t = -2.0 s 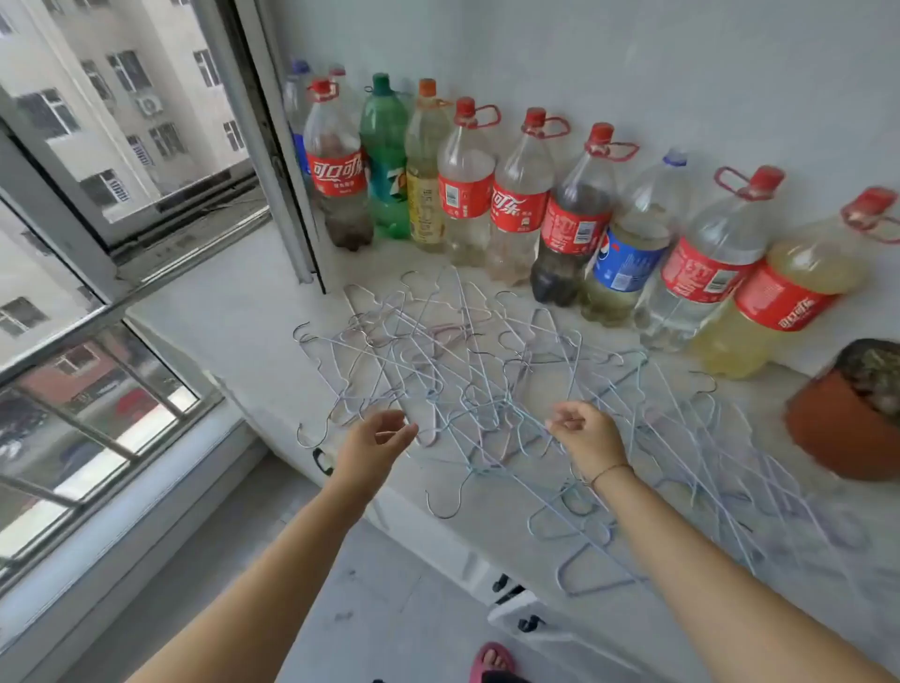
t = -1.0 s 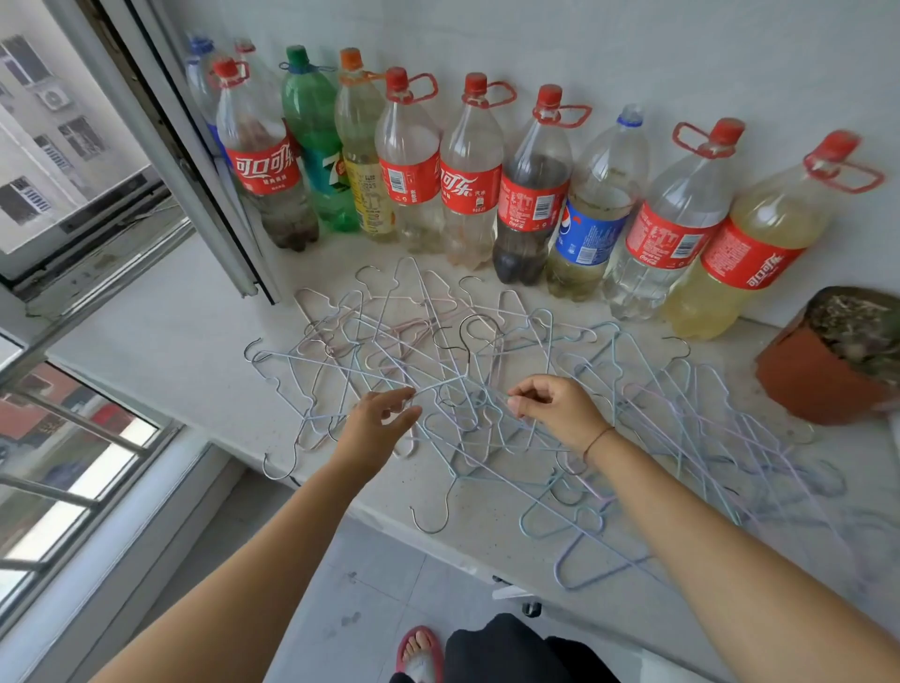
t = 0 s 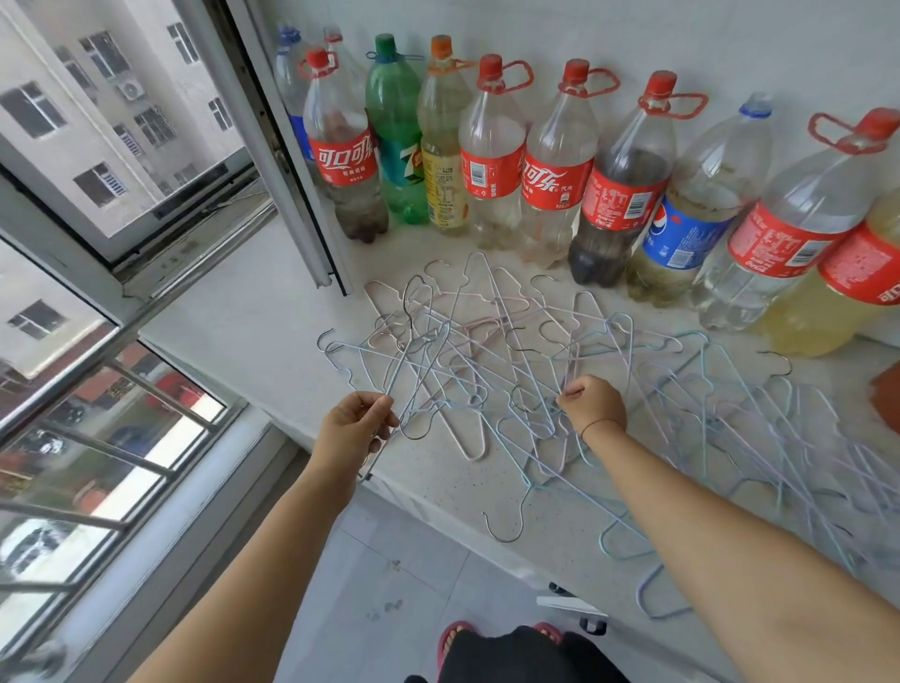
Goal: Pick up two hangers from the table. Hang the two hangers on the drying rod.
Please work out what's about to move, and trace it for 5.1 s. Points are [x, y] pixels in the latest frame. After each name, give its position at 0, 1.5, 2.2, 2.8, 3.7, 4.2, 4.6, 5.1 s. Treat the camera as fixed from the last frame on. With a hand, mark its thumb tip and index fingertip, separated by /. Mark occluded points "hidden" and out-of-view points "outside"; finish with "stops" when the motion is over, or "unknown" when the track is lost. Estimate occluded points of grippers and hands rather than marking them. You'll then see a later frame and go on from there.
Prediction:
small white wire hanger: [546, 383] outside hidden hidden hidden hidden hidden hidden

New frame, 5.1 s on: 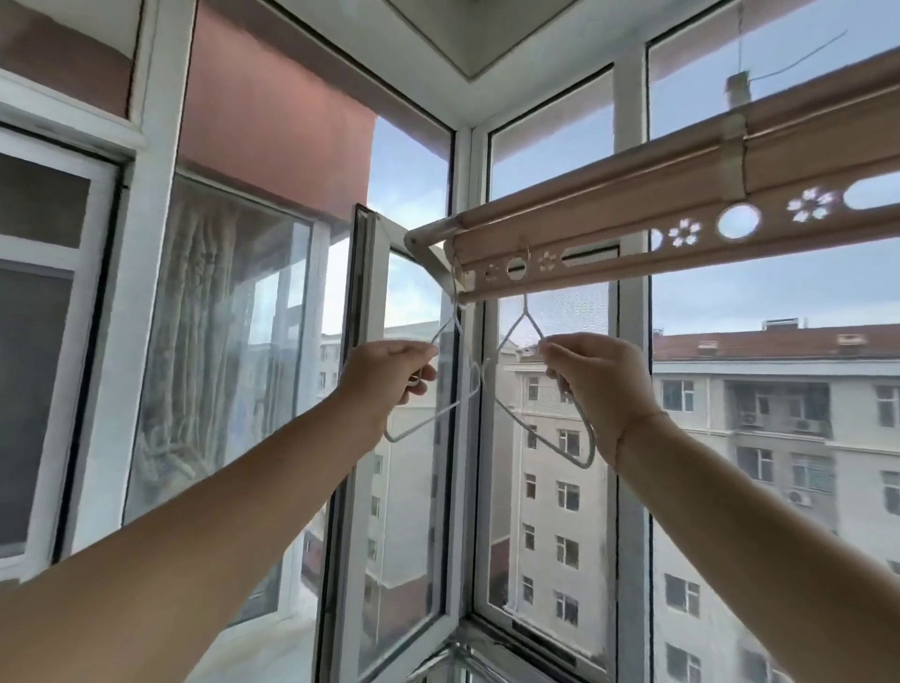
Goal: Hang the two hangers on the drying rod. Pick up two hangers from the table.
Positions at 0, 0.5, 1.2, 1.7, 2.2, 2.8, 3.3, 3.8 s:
small white wire hanger: [439, 377] [479, 403] [477, 404] [457, 404] [458, 405] hidden hidden hidden
small white wire hanger: [537, 387] [560, 411] [550, 413] [526, 412] [536, 412] hidden hidden hidden
left hand: [431, 347]/[438, 352] [462, 377]/[469, 384] [452, 383]/[460, 387] [397, 363]/[430, 398] [448, 509]/[463, 530] outside unknown
right hand: [546, 353]/[540, 365] [562, 380]/[552, 381] [555, 383]/[545, 380] [561, 381]/[540, 396] [627, 496]/[610, 499] outside unknown

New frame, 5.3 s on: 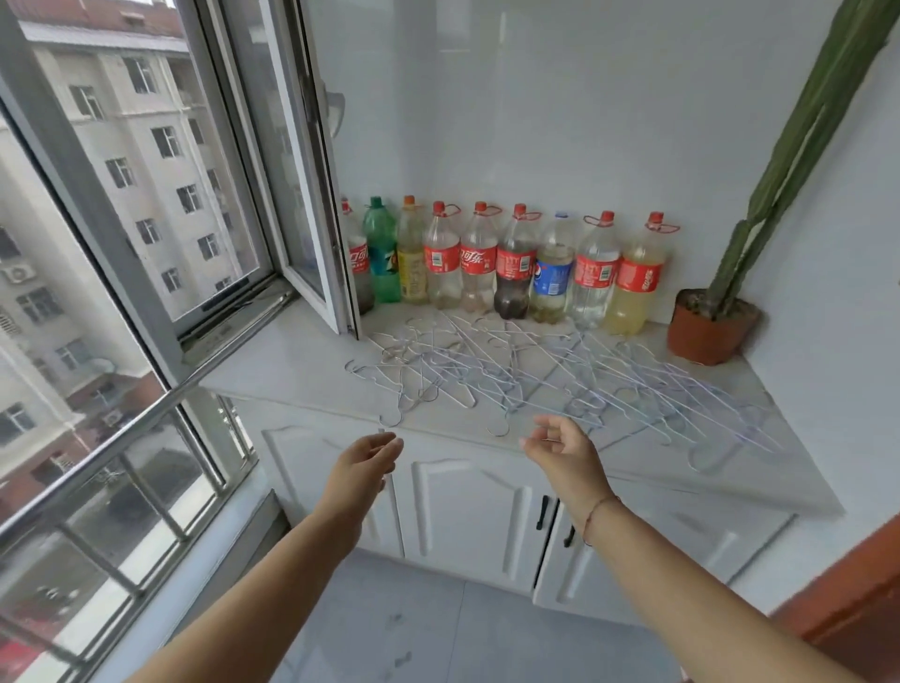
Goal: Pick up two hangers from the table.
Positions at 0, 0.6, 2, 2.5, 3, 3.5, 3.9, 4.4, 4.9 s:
pale wire hanger: hidden hidden hidden hidden hidden [423, 343] [421, 350] [415, 366] [406, 364]
lavender wire hanger: hidden hidden [472, 351] [475, 347] [481, 336] [463, 339] [455, 342] [452, 348] [451, 349]
left hand: [399, 442]/[400, 436] [404, 370]/[408, 373] [388, 387]/[395, 385] [395, 373]/[395, 375] [395, 330]/[398, 331] [431, 323]/[421, 321] [425, 328]/[409, 314] [417, 348]/[414, 346] [407, 370]/[415, 370]
right hand: [522, 439]/[530, 418] [474, 357]/[473, 357] [463, 361]/[462, 363] [468, 341]/[468, 343] [478, 323]/[475, 323] [456, 337]/[452, 334] [454, 342]/[449, 338] [451, 350]/[447, 347] [451, 358]/[446, 354]

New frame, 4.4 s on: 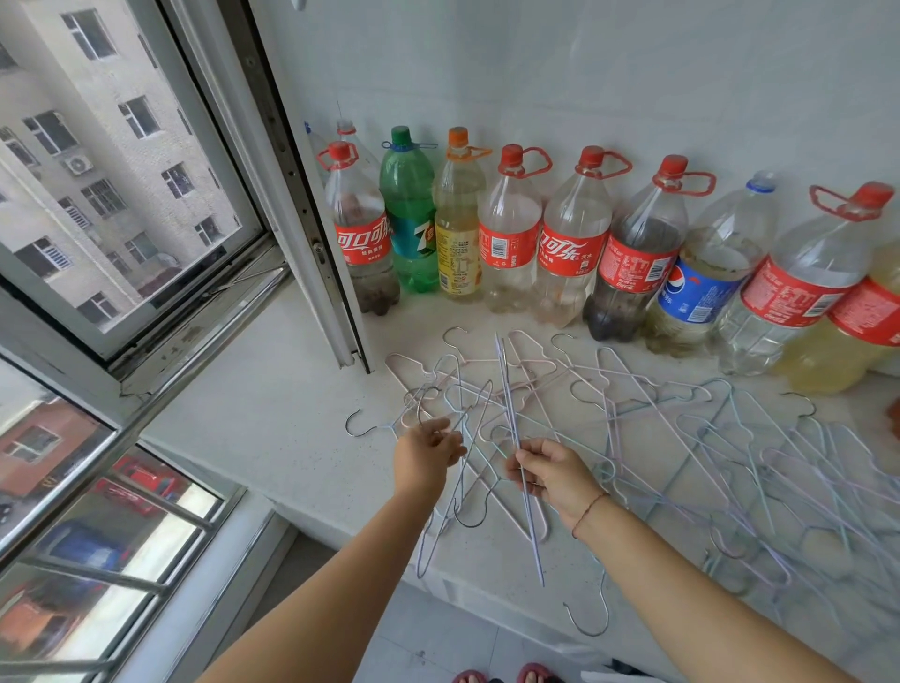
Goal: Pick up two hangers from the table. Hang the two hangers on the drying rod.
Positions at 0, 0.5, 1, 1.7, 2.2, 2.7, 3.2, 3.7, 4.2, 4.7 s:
pale wire hanger: [450, 472] [435, 468] [385, 476] outside hidden hidden hidden hidden hidden hidden
lavender wire hanger: [517, 451] [515, 451] [530, 434] outside hidden hidden hidden hidden hidden hidden
left hand: [457, 437]/[451, 427] [437, 481]/[450, 480] [394, 502]/[406, 490] outside unknown
right hand: [516, 453]/[510, 451] [514, 467]/[506, 462] [537, 437]/[527, 432] outside unknown

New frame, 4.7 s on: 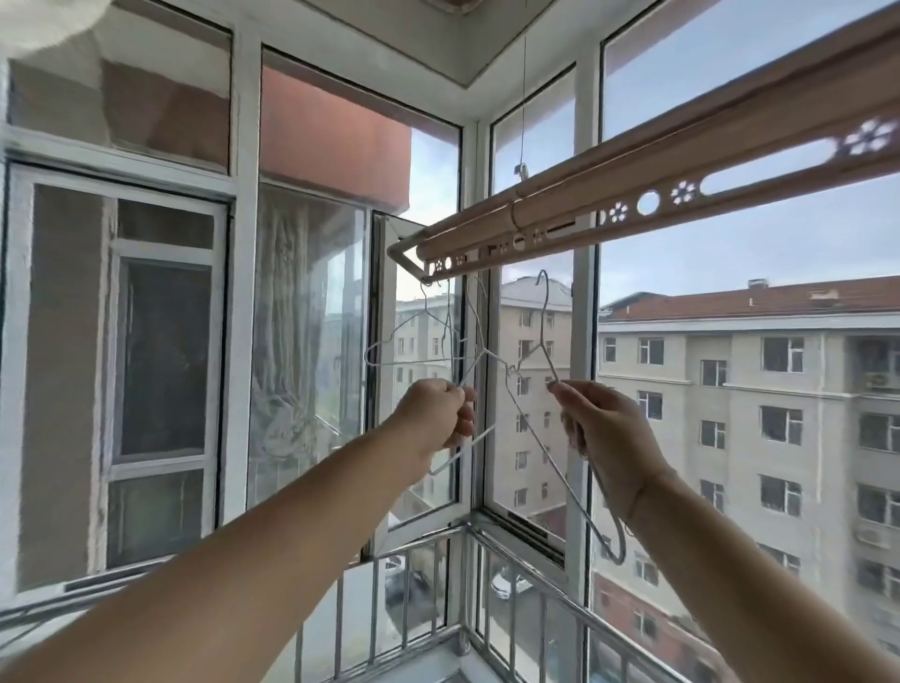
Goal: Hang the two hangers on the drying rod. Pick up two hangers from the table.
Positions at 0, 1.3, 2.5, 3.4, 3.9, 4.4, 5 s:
pale wire hanger: [467, 408] [474, 328] [469, 332] [469, 323] hidden hidden hidden
lavender wire hanger: [551, 430] [531, 355] [521, 355] [565, 322] [565, 322] hidden hidden
left hand: [453, 389]/[478, 398] [457, 323]/[470, 328] [451, 330]/[463, 336] [453, 481]/[462, 497] outside outside unknown
right hand: [555, 386]/[544, 388] [519, 326]/[515, 330] [510, 329]/[505, 333] [545, 486]/[544, 488] outside unknown

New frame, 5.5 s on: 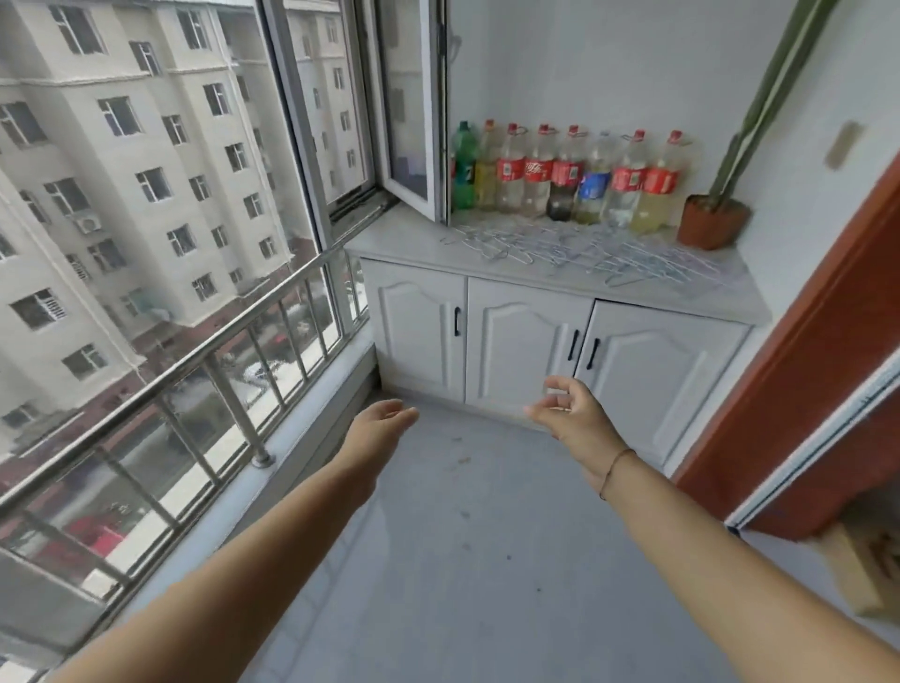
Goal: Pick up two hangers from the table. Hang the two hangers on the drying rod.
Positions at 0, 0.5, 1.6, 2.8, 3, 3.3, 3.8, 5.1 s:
pink wire hanger: hidden hidden [576, 251] [576, 251] [576, 251] [579, 253] [583, 242] [521, 225]
light blue wire hanger: hidden hidden hidden [624, 241] [626, 239] [633, 232] [639, 235] [577, 211]
left hand: [416, 409]/[407, 400] [499, 314]/[488, 313] [536, 222]/[533, 228] [588, 235]/[582, 243] [583, 239]/[581, 243] [580, 250]/[578, 251] [586, 233]/[586, 238] [526, 206]/[530, 207]
right hand: [524, 404]/[539, 380] [586, 318]/[598, 307] [593, 230]/[599, 228] [621, 258]/[621, 260] [627, 247]/[626, 246] [635, 237]/[635, 234] [650, 221]/[649, 222] [576, 194]/[570, 189]

